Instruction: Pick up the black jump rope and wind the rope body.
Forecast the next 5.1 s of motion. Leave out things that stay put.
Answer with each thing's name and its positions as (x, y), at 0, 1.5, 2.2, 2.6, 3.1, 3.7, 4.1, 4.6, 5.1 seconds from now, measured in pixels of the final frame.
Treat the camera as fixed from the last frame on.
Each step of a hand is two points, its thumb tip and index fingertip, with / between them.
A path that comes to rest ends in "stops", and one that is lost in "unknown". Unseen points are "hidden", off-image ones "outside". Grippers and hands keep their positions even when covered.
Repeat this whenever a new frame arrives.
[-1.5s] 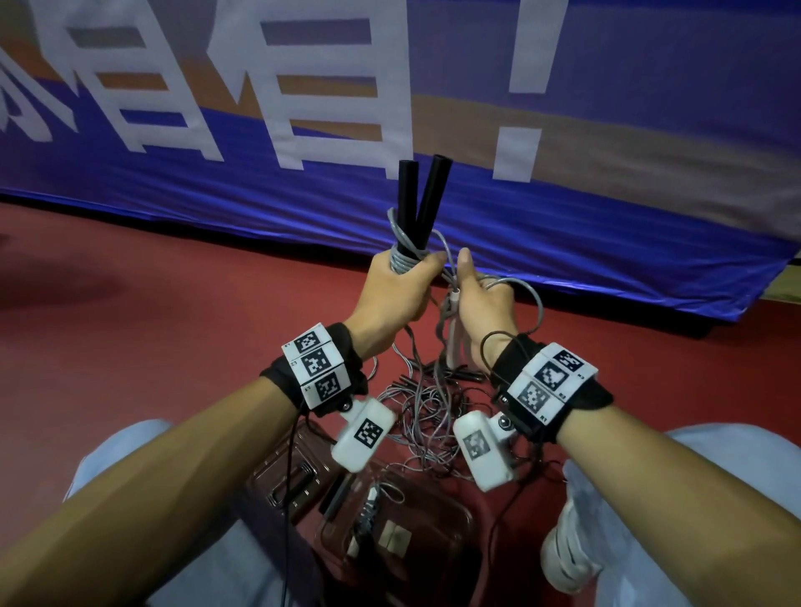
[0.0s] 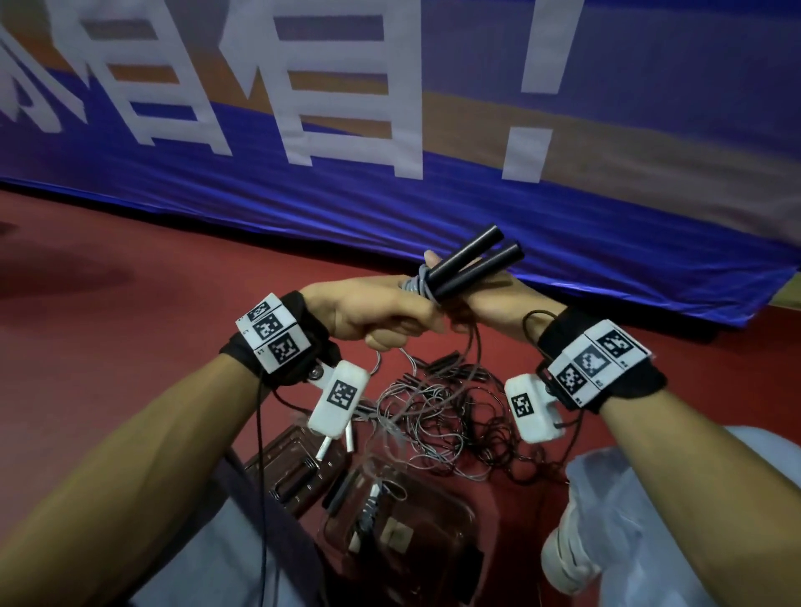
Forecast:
jump rope with black handles and gray cord: (436, 280) (433, 331) (419, 307) (433, 319) (417, 293) (409, 276) (414, 302) (413, 325) (403, 329)
left hand: (443, 331)/(417, 324) (422, 314)/(420, 307) (400, 305)/(396, 299) (439, 337)/(422, 326) (420, 290)/(409, 292) (408, 294)/(394, 303) (413, 312)/(391, 310) (405, 339)/(391, 322) (390, 322)/(381, 309)
right hand: (425, 258)/(422, 296) (412, 343)/(435, 350) (402, 299)/(434, 335) (416, 322)/(463, 346) (432, 265)/(434, 319) (419, 291)/(413, 319) (420, 298)/(424, 330) (409, 324)/(463, 318) (399, 320)/(408, 351)

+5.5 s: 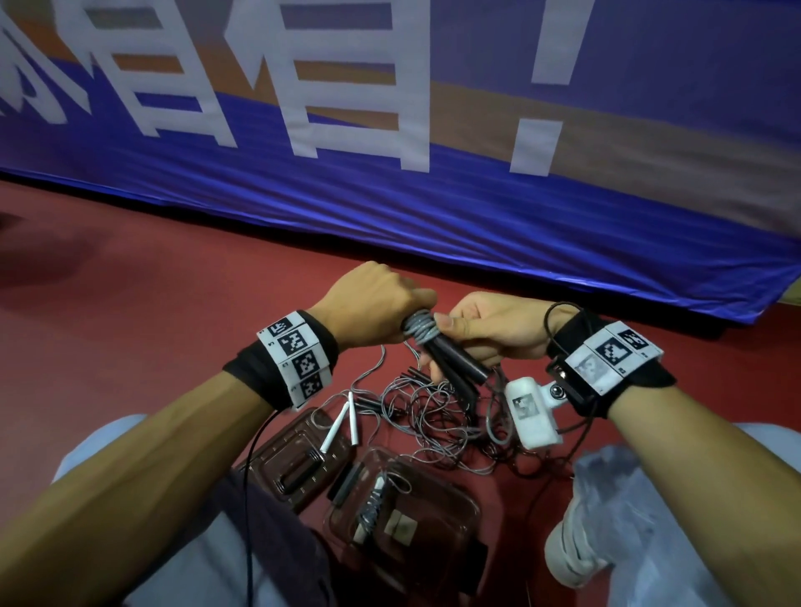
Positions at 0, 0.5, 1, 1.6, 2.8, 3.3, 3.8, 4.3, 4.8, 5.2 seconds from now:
jump rope with black handles and gray cord: (425, 330) (409, 269) (416, 304) (412, 297) (429, 264) (426, 262) (426, 288) (446, 301) (428, 289) (421, 246)
left hand: (419, 316)/(410, 312) (401, 281)/(393, 288) (401, 309)/(391, 305) (395, 296)/(391, 285) (438, 282)/(410, 289) (427, 272)/(406, 275) (408, 299)/(399, 296) (427, 295)/(421, 293) (408, 273)/(406, 267) (409, 256)/(404, 254)
right hand: (428, 317)/(423, 366) (425, 291)/(427, 302) (418, 293)/(437, 320) (409, 300)/(489, 296) (458, 239)/(430, 293) (435, 239)/(431, 287) (444, 278)/(445, 309) (458, 265)/(476, 290) (443, 266)/(436, 319) (448, 247)/(434, 279)

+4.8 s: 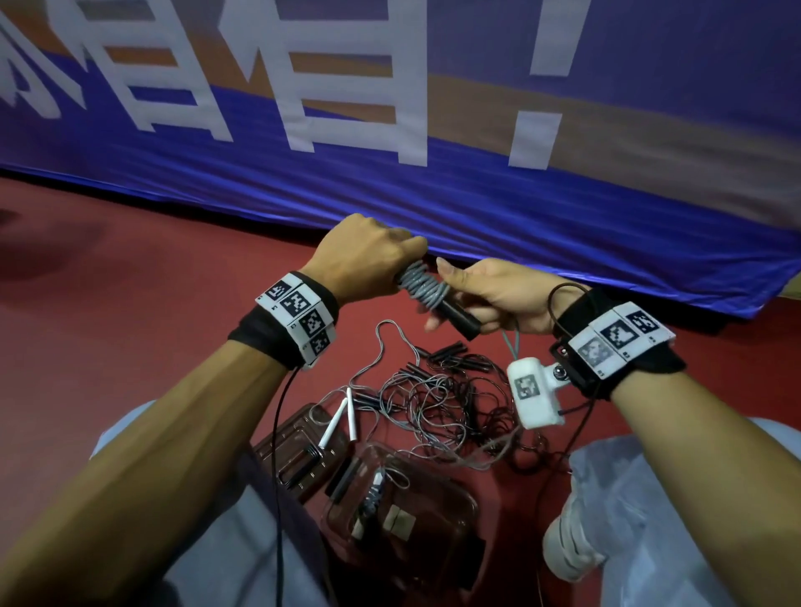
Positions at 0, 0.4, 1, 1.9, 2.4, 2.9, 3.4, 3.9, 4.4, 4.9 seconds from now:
jump rope with black handles and gray cord: (423, 284) (415, 240) (418, 272) (463, 277) (420, 255) (441, 307) (436, 333) (471, 312) (453, 204) (430, 253)
left hand: (403, 268)/(401, 261) (404, 251)/(399, 248) (401, 286)/(389, 282) (440, 282)/(431, 284) (420, 275)/(400, 290) (419, 318)/(409, 319) (422, 318)/(405, 316) (458, 315)/(441, 316) (473, 247)/(441, 260) (450, 246)/(416, 291)
right hand: (438, 261)/(431, 314) (443, 241)/(429, 273) (447, 283)/(428, 290) (495, 227)/(512, 246) (437, 280)/(439, 299) (455, 272)/(487, 299) (421, 311)/(482, 312) (436, 217)/(469, 279) (428, 277)/(431, 280) (420, 330)/(416, 324)

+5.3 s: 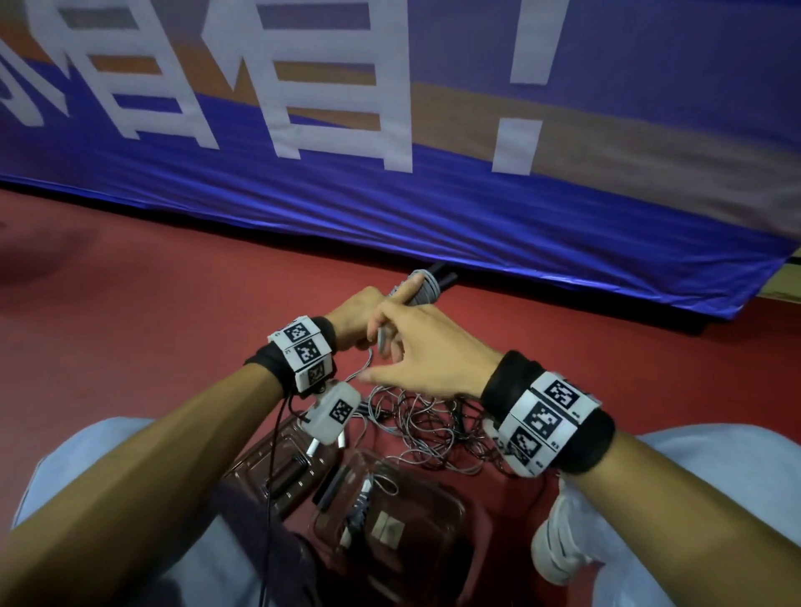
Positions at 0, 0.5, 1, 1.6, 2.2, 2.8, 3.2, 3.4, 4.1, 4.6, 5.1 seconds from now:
jump rope with black handles and gray cord: (417, 290) (431, 334) (437, 339) (465, 331) (440, 296) (414, 289) (410, 282) (406, 280) (411, 276) (415, 276) (418, 272)
left hand: (421, 304)/(400, 333) (435, 317)/(424, 357) (432, 305)/(431, 344) (446, 285)/(434, 299) (423, 257)/(420, 252) (414, 268)/(401, 279) (400, 261)/(399, 268) (387, 241)/(397, 267) (399, 237)/(410, 265) (402, 245)/(400, 266) (400, 231)/(397, 242)
right hand: (363, 364)/(375, 340) (398, 274)/(404, 287) (399, 282)/(413, 308) (436, 287)/(432, 313) (447, 241)/(436, 266) (415, 259)/(421, 265) (405, 254)/(399, 256) (398, 261)/(396, 261) (399, 257)/(412, 260) (396, 263)/(423, 257) (411, 238)/(436, 260)

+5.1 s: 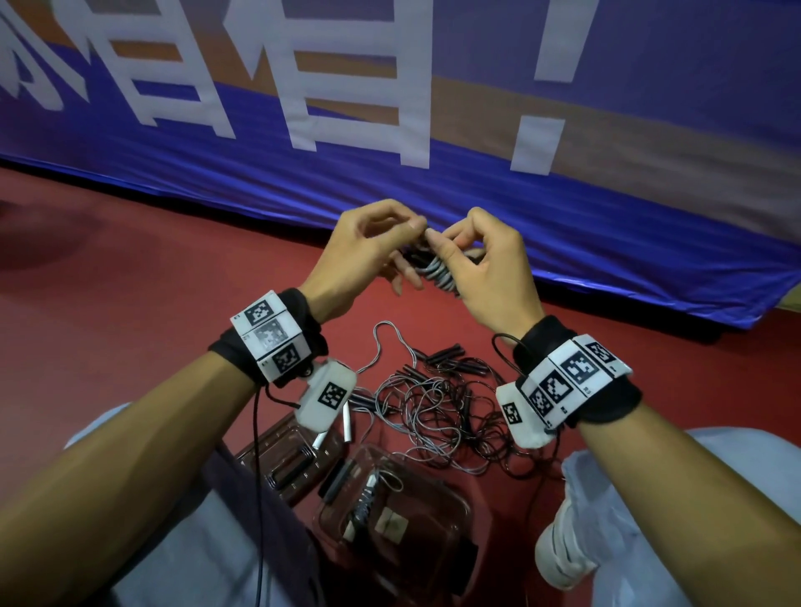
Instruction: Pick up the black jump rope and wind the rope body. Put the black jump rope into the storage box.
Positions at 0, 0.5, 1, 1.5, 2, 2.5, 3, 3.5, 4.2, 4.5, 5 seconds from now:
jump rope with black handles and gray cord: (439, 268) (455, 290) (451, 298) (457, 293) (474, 299) (436, 290) (440, 299) (411, 341) (391, 508) (382, 520) (381, 510)
left hand: (423, 225)/(419, 237) (416, 256)/(430, 252) (427, 244)/(426, 263) (449, 251)/(421, 259) (438, 249)/(427, 263) (429, 288)/(392, 271) (437, 288)/(399, 283) (416, 316)/(397, 321) (375, 468)/(378, 469) (355, 525)/(355, 522) (375, 539)/(372, 541)
right hand: (434, 233)/(458, 257) (442, 236)/(462, 269) (435, 236)/(414, 264) (440, 225)/(417, 247) (447, 257)/(424, 244) (405, 307)/(421, 279) (412, 305)/(441, 295) (387, 344)/(400, 347) (370, 481)/(383, 482) (384, 493)/(390, 502) (389, 494)/(391, 511)

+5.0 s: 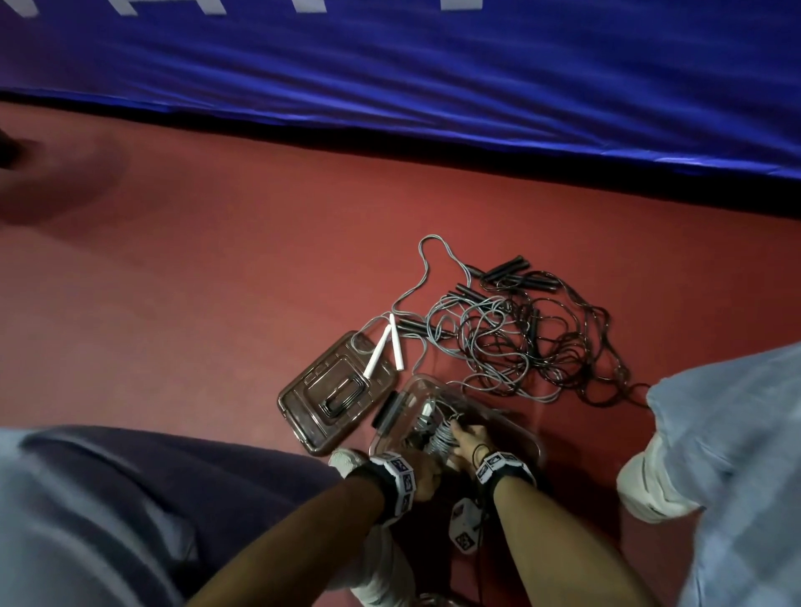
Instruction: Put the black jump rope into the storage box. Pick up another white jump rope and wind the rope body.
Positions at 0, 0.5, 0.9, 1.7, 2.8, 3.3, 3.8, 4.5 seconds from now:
jump rope with white handles: (387, 347) (387, 347) (387, 347) (387, 347) (378, 319) (387, 172) outside (677, 41)
left hand: (438, 473)/(434, 473) (428, 473)/(440, 451) (428, 458)/(427, 461) (373, 360)/(373, 367) (369, 342)/(352, 310) (364, 131)/(336, 162) (518, 49)/(513, 96) (639, 225)/(624, 147)

